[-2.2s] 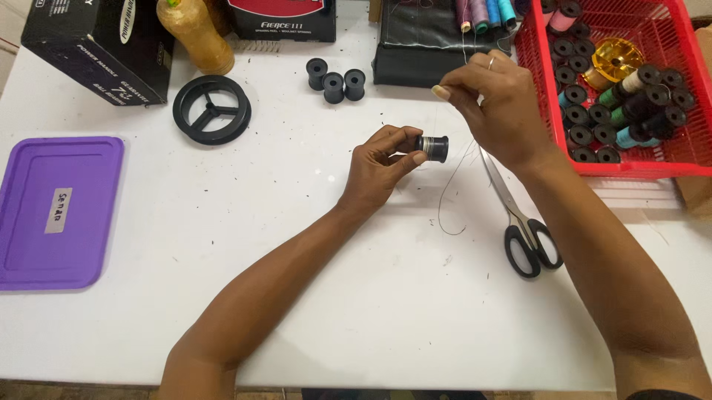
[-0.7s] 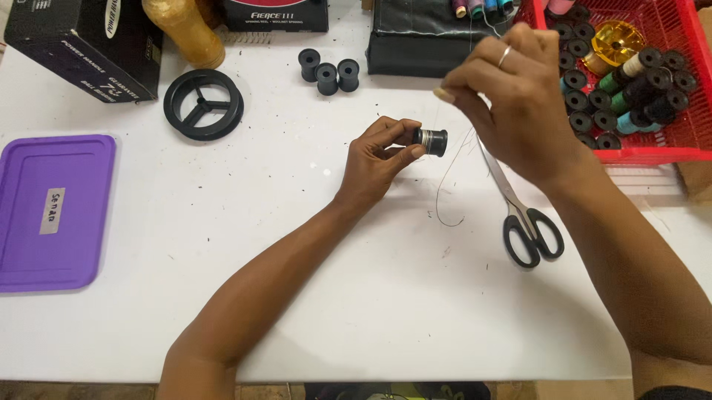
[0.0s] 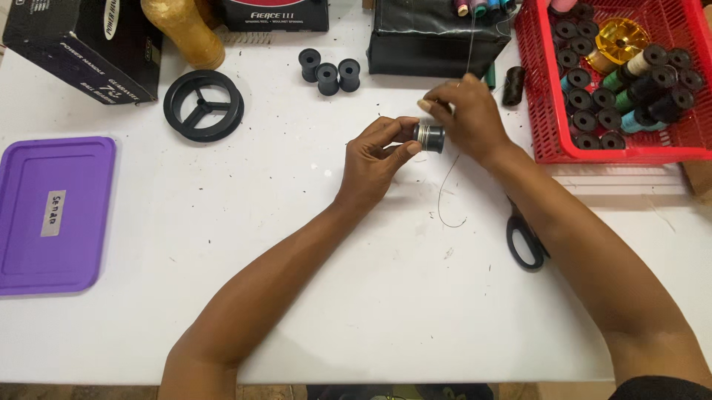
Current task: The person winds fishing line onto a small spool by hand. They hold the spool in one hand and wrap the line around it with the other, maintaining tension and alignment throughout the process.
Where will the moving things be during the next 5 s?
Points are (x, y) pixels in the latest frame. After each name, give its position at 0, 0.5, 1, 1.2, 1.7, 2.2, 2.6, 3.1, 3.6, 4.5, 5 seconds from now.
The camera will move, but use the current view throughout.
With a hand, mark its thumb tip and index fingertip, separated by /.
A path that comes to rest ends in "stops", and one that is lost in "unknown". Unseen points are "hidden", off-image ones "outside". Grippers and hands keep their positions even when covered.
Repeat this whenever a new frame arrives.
small black spool with pale line: (429, 137) (420, 127) (427, 132) (427, 135) (430, 138) (419, 126) (423, 130) (429, 138) (427, 134) (425, 131) (432, 138)
thin pale fishing line: (421, 109) (414, 163) (427, 178) (434, 144) (429, 84) (414, 141) (417, 166) (440, 119) (426, 95) (425, 167) (436, 77)
left hand: (417, 144)/(417, 121) (409, 133)/(403, 110) (418, 140)/(410, 114) (421, 143)/(413, 117) (418, 145)/(419, 125) (408, 133)/(402, 110) (414, 137)/(406, 113) (419, 143)/(418, 123) (416, 141)/(416, 120) (416, 139)/(410, 114) (421, 145)/(420, 126)
right hand: (421, 102)/(425, 106) (423, 171)/(417, 168) (435, 182)/(432, 185) (440, 142)/(442, 143) (428, 75)/(436, 80) (420, 140)/(416, 146) (424, 171)/(422, 174) (443, 109)/(456, 117) (427, 88)/(432, 95) (433, 166)/(432, 166) (440, 54)/(448, 65)

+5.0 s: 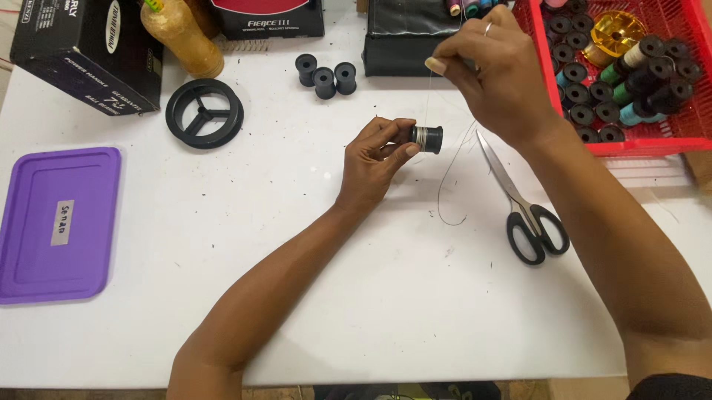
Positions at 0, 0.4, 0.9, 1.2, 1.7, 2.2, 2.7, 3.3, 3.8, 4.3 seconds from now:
thin pale fishing line: (428, 78) (413, 116) (413, 168) (430, 137) (419, 102) (406, 168) (428, 115) (423, 141) (414, 184) (454, 139)
left hand: (416, 145)/(415, 127) (412, 139)/(407, 113) (412, 139)/(404, 115) (417, 146)/(415, 126) (417, 147)/(415, 125) (411, 139)/(403, 114) (421, 148)/(415, 122) (417, 145)/(411, 119) (412, 141)/(405, 116) (417, 145)/(415, 125)
right hand: (432, 55)/(440, 65) (419, 110)/(416, 114) (419, 172)/(417, 169) (429, 133)/(441, 136) (417, 95)/(422, 101) (412, 173)/(406, 171) (434, 106)/(436, 112) (424, 136)/(419, 135) (420, 190)/(418, 189) (455, 131)/(468, 140)

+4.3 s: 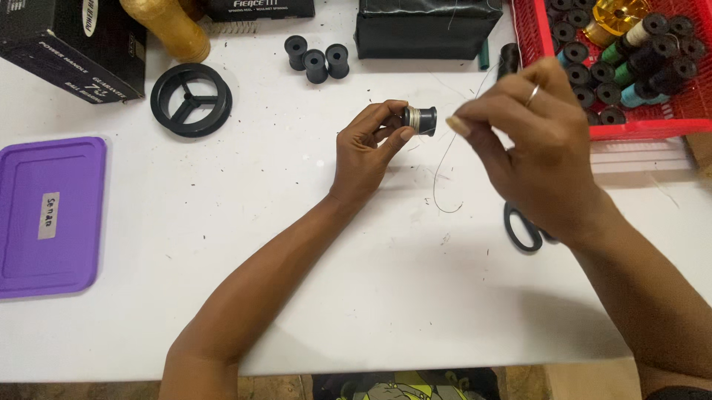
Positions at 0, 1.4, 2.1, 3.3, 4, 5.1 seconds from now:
thin pale fishing line: (447, 121) (413, 161) (428, 64) (425, 138) (412, 101) (430, 80)
left hand: (410, 129)/(408, 108) (405, 124)/(397, 99) (413, 135)/(409, 114) stops
right hand: (449, 112)/(463, 121) (420, 161)/(417, 165) (433, 45)/(444, 57) (429, 134)/(440, 140) (412, 96)/(421, 101) (436, 71)/(448, 82)

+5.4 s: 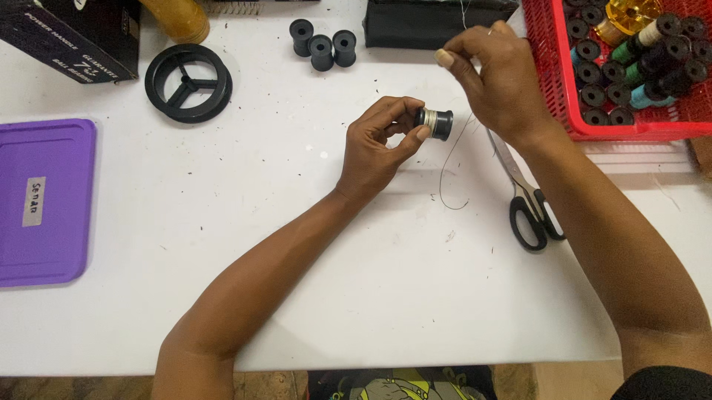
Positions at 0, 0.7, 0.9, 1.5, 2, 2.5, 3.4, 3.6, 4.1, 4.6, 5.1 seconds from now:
small black spool with pale line: (436, 123) (430, 116) (433, 117) (435, 119) (429, 114) (439, 126) (426, 112) (433, 117) (437, 124) (440, 127) (433, 120)
thin pale fishing line: (437, 64) (426, 153) (440, 135) (432, 80) (421, 146) (447, 105) (418, 142) (426, 154) (454, 108) (458, 43) (430, 127)
left hand: (426, 130)/(422, 108) (423, 121)/(415, 96) (426, 124)/(419, 99) (426, 125)/(422, 100) (422, 120)/(414, 98) (434, 132)/(428, 108) (418, 119)/(411, 96) (427, 125)/(417, 100) (431, 130)/(425, 110) (431, 133)/(426, 114) (425, 127)/(418, 103)
right hand: (440, 53)/(447, 61) (433, 156)/(432, 160) (446, 134)/(447, 137) (438, 70)/(439, 77) (426, 150)/(424, 153) (453, 99)/(455, 102) (424, 147)/(419, 146) (432, 155)/(427, 152) (456, 95)/(470, 105) (460, 20)/(473, 23) (431, 118)/(429, 119)

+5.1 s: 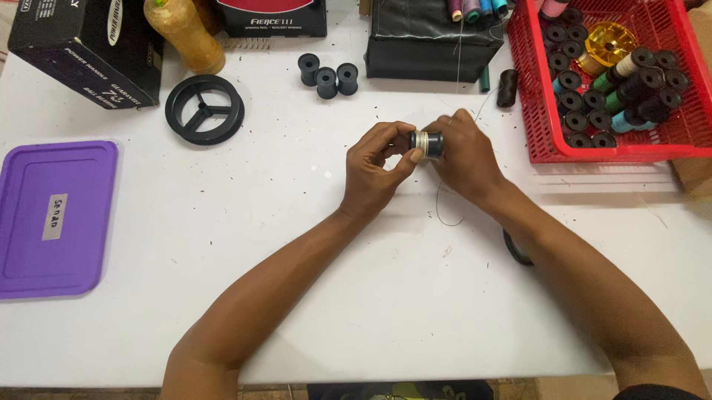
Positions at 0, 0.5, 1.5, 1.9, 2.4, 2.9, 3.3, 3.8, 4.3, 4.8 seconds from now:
thin pale fishing line: (425, 150) (416, 193) (431, 86) (421, 156) (432, 168) (439, 106) (420, 121) (415, 170) (437, 175) (452, 78)
right hand: (426, 141)/(425, 143) (423, 197)/(425, 197) (432, 76)/(445, 87) (428, 150)/(426, 156) (436, 170)/(439, 175) (445, 98)/(454, 106) (426, 112)/(423, 120) (421, 177)/(418, 178) (445, 174)/(447, 174) (452, 62)/(465, 71)

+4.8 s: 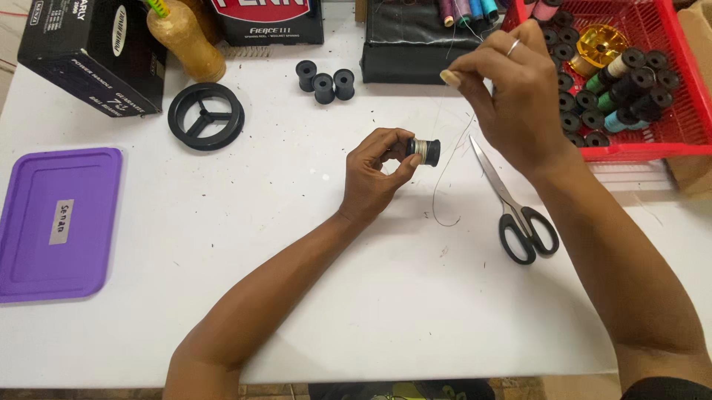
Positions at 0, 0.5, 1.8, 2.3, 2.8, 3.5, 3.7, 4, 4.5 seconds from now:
thin pale fishing line: (441, 82) (411, 121) (428, 104) (409, 124) (413, 180) (439, 117) (432, 94) (419, 114) (414, 173)
right hand: (441, 67)/(453, 76) (419, 114)/(417, 117) (435, 97)/(444, 102) (413, 119)/(412, 122) (418, 188)/(416, 189) (445, 112)/(456, 118) (437, 84)/(445, 90) (422, 106)/(423, 111) (423, 177)/(422, 178)

